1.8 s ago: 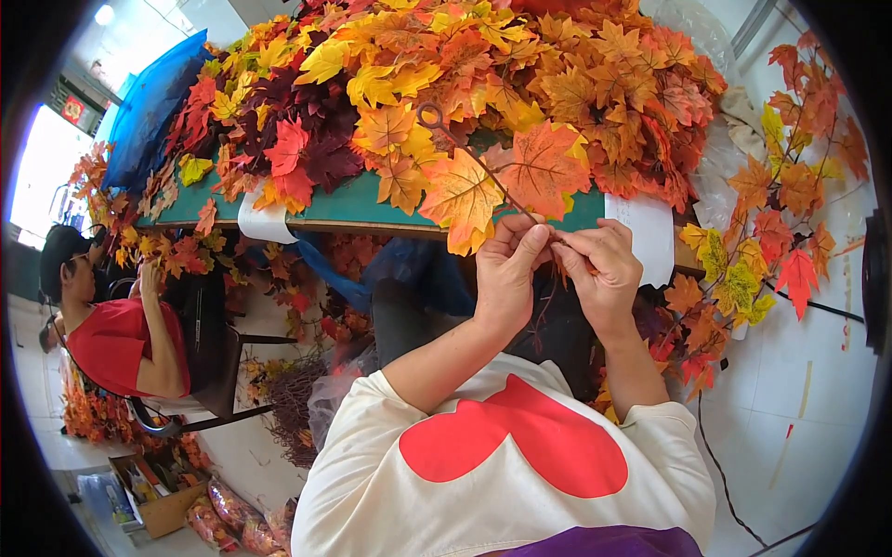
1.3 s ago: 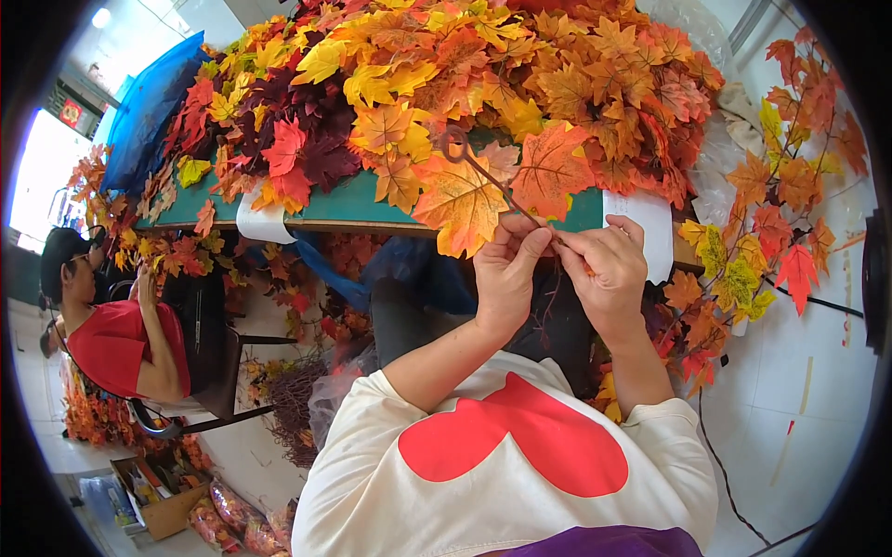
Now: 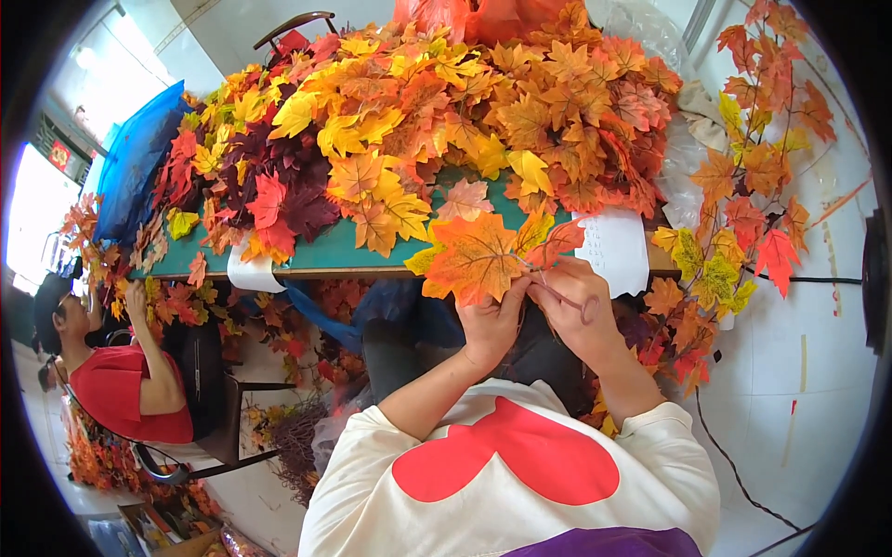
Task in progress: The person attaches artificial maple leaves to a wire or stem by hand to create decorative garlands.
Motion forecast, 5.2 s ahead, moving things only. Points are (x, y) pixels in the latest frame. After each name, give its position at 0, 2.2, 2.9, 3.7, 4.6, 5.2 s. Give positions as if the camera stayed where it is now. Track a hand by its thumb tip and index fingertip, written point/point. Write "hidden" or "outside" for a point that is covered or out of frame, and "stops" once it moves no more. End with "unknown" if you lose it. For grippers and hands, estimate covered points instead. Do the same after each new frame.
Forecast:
brown garland stem with maple leaves: (519, 265) (520, 245) (448, 268) (476, 265) (466, 262) (446, 243)
orange maple leaf: hidden (542, 267) (484, 272) (517, 252) hidden hidden
red-orange maple leaf: hidden hidden hidden (666, 89) (546, 340) (539, 339)
left hand: (523, 283)/(520, 276) (524, 310)/(529, 296) (481, 309)/(475, 295) (520, 313)/(516, 302) (501, 286)/(500, 276) (517, 293)/(513, 283)
right hand: (538, 287)/(542, 283) (549, 248)/(548, 237) (591, 192)/(594, 174) (676, 123)/(684, 121) (540, 300)/(537, 292) (538, 304)/(540, 294)

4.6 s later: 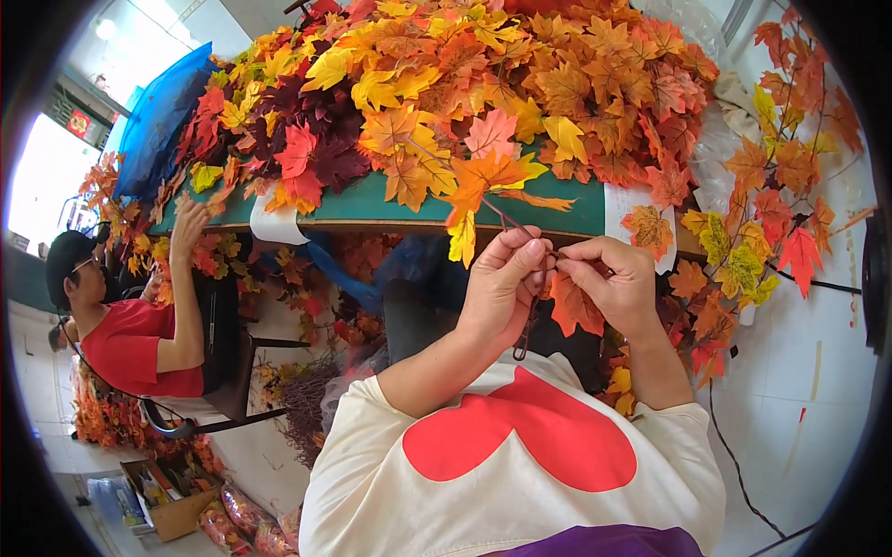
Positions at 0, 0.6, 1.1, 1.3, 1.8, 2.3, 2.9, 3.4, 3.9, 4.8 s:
brown garland stem with maple leaves: (499, 216) (479, 195) (471, 247) (456, 263) (453, 275) (428, 257) (444, 250) (439, 244) (457, 252) (466, 226)
red-orange maple leaf: (573, 304) (566, 302) (550, 301) (536, 295) (517, 298) (490, 257) (498, 269) (503, 262) (532, 254) hidden
yellow-orange maple leaf: hidden hidden hidden hidden hidden hidden (469, 16) outside (488, 44) (538, 292)
left hand: (532, 243)/(531, 233) (548, 252)/(544, 242) (534, 314)/(521, 281) (505, 317)/(501, 303) (489, 308)/(491, 295) (452, 268)/(456, 257) (464, 274)/(472, 263) (478, 260)/(484, 254) (499, 253)/(502, 249) (498, 250)/(501, 242)
right hand: (570, 261)/(568, 253) (568, 266)/(570, 255) (534, 270)/(532, 261) (515, 269)/(509, 262) (493, 281)/(486, 274) (472, 221)/(467, 208) (486, 9)/(484, 6) outside unknown

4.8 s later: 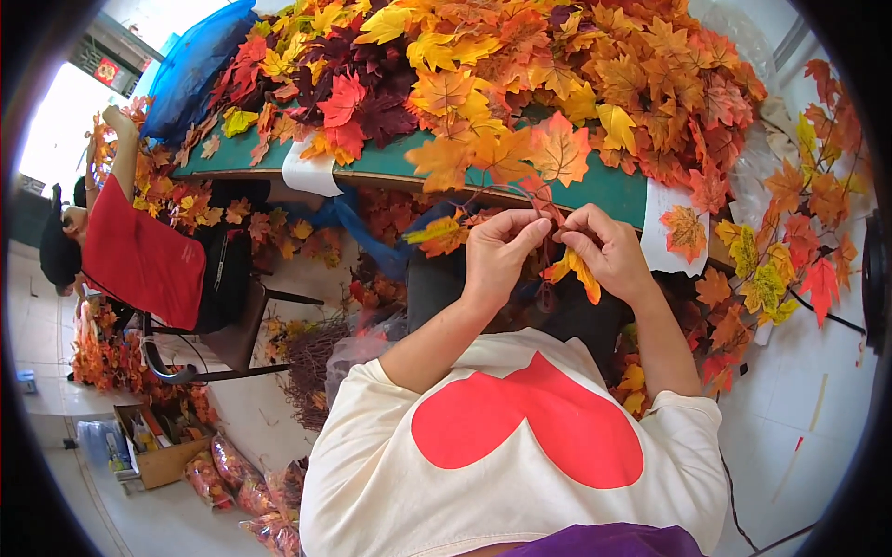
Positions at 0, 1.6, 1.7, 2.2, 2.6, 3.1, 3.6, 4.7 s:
brown garland stem with maple leaves: (513, 195) (528, 213) (528, 214) (522, 214) (525, 213) (526, 214) (527, 216) (539, 224)
yellow-orange maple leaf: (576, 272) (572, 285) (571, 287) (573, 284) (575, 285) (577, 286) (575, 288) (574, 301)
left hand: (542, 224)/(545, 216) (545, 231)/(554, 235) (548, 235)/(556, 238) (543, 230)/(553, 233) (546, 232)/(556, 235) (547, 233)/(555, 234) (545, 233)/(553, 235) (553, 249)/(560, 251)
right hand: (568, 236)/(572, 231) (560, 243)/(566, 247) (560, 242)/(566, 246) (564, 242)/(566, 243) (566, 242)/(568, 244) (566, 243)/(570, 243) (564, 243)/(567, 245) (566, 256)/(572, 257)

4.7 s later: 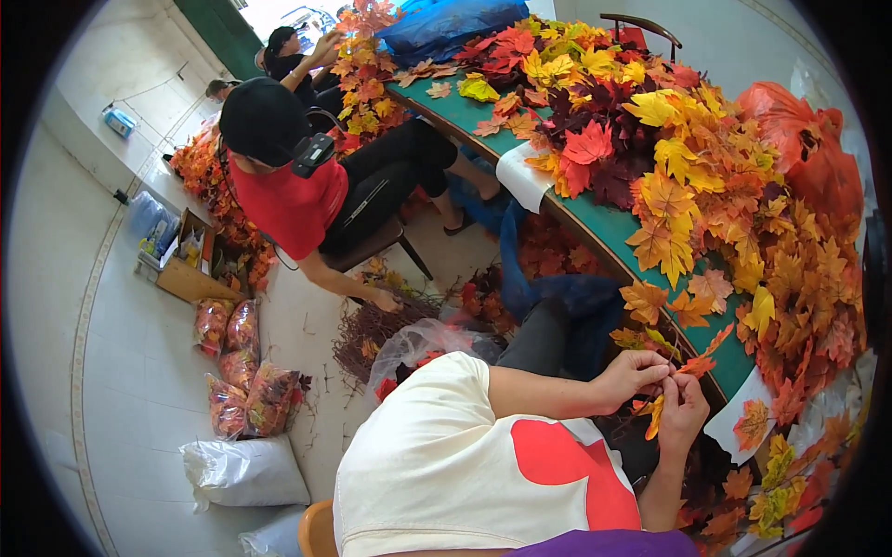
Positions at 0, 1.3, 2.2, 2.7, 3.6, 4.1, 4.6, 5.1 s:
brown garland stem with maple leaves: (669, 341) (667, 340) (652, 306) (671, 301) (676, 312) stops
yellow-orange maple leaf: (652, 415) (661, 398) (676, 339) hidden hidden hidden hidden hidden
pale peach maple leaf: hidden hidden (712, 287) (708, 363) (674, 399) (675, 397) (671, 398) (667, 400)
left hand: (666, 366)/(669, 372) (651, 371)/(658, 375) (651, 337)/(658, 337) (680, 330)/(686, 329) (681, 347)/(687, 350) (680, 349)/(684, 349) (679, 357)/(683, 355) (676, 355)/(680, 356)
right hand: (671, 378)/(674, 381) (664, 356)/(659, 357) (723, 268)/(723, 266) (723, 356)/(724, 363) (690, 368)/(700, 372) (691, 368)/(700, 371) (688, 370)/(697, 373) (688, 370)/(693, 374)

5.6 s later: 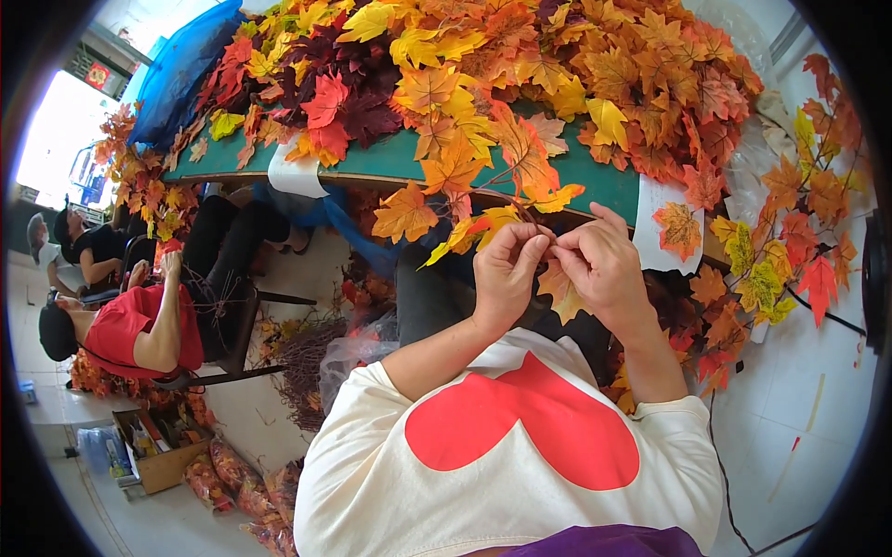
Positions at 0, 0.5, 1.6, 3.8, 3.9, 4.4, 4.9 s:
brown garland stem with maple leaves: (507, 201) (504, 201) (522, 198) (495, 260) (500, 257) (557, 254) (567, 259)
pale peach maple leaf: (560, 291) (560, 293) (584, 262) hidden hidden hidden hidden
coral red maple leaf: (702, 185) (702, 185) (702, 185) (702, 185) (702, 185) (702, 185) (730, 205)
left hand: (542, 236)/(544, 236) (537, 235)/(541, 237) (548, 248)/(554, 215) (520, 270)/(535, 275) (521, 268)/(535, 272) (530, 236)/(542, 237) (547, 248)/(563, 244)
right hand: (562, 248)/(572, 247) (560, 249)/(570, 248) (574, 224)/(577, 223) (517, 258)/(515, 246) (519, 255)/(517, 242) (703, 209)/(707, 215) (702, 216)/(703, 209)

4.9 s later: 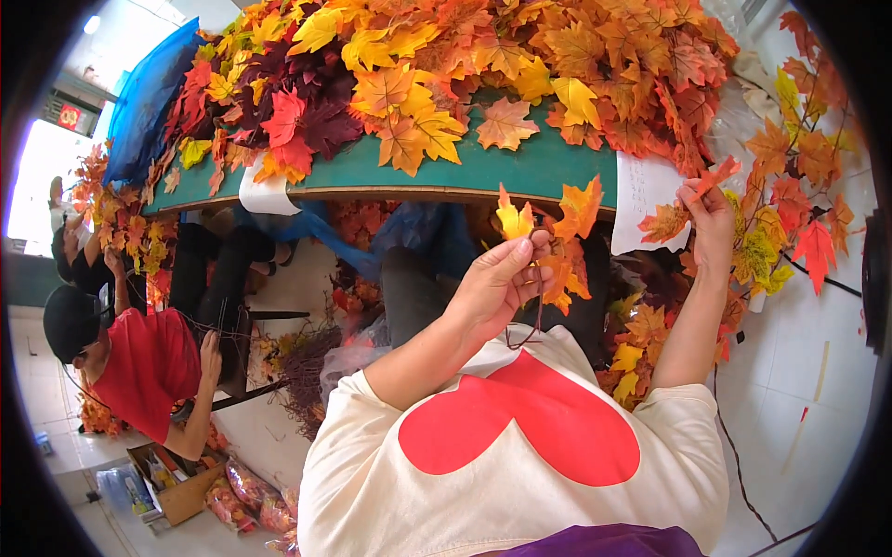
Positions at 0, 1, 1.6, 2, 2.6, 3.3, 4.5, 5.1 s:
brown garland stem with maple leaves: (546, 251) (545, 253) (546, 252) (548, 251) (552, 254) (550, 251) (516, 237) (470, 226)
orange maple leaf with green center: (665, 223) (547, 316) (546, 318) (549, 318) (546, 324) (543, 313) hidden hidden
coral red maple leaf: (715, 175) (599, 269) (602, 271) (605, 272) (598, 265) (594, 243) (532, 200) (495, 197)
left hand: (523, 241)/(541, 235) (525, 252)/(543, 246) (529, 253)/(550, 247) (530, 253)/(550, 249) (539, 263)/(555, 255) (531, 251)/(547, 241) (512, 255)/(509, 250) (487, 220)/(484, 200)
right hand: (686, 189)/(687, 181) (555, 270)/(560, 254) (558, 269)/(563, 255) (562, 270)/(568, 255) (558, 271)/(562, 258) (561, 253)/(560, 246) (528, 256)/(531, 225) (492, 238)/(486, 227)

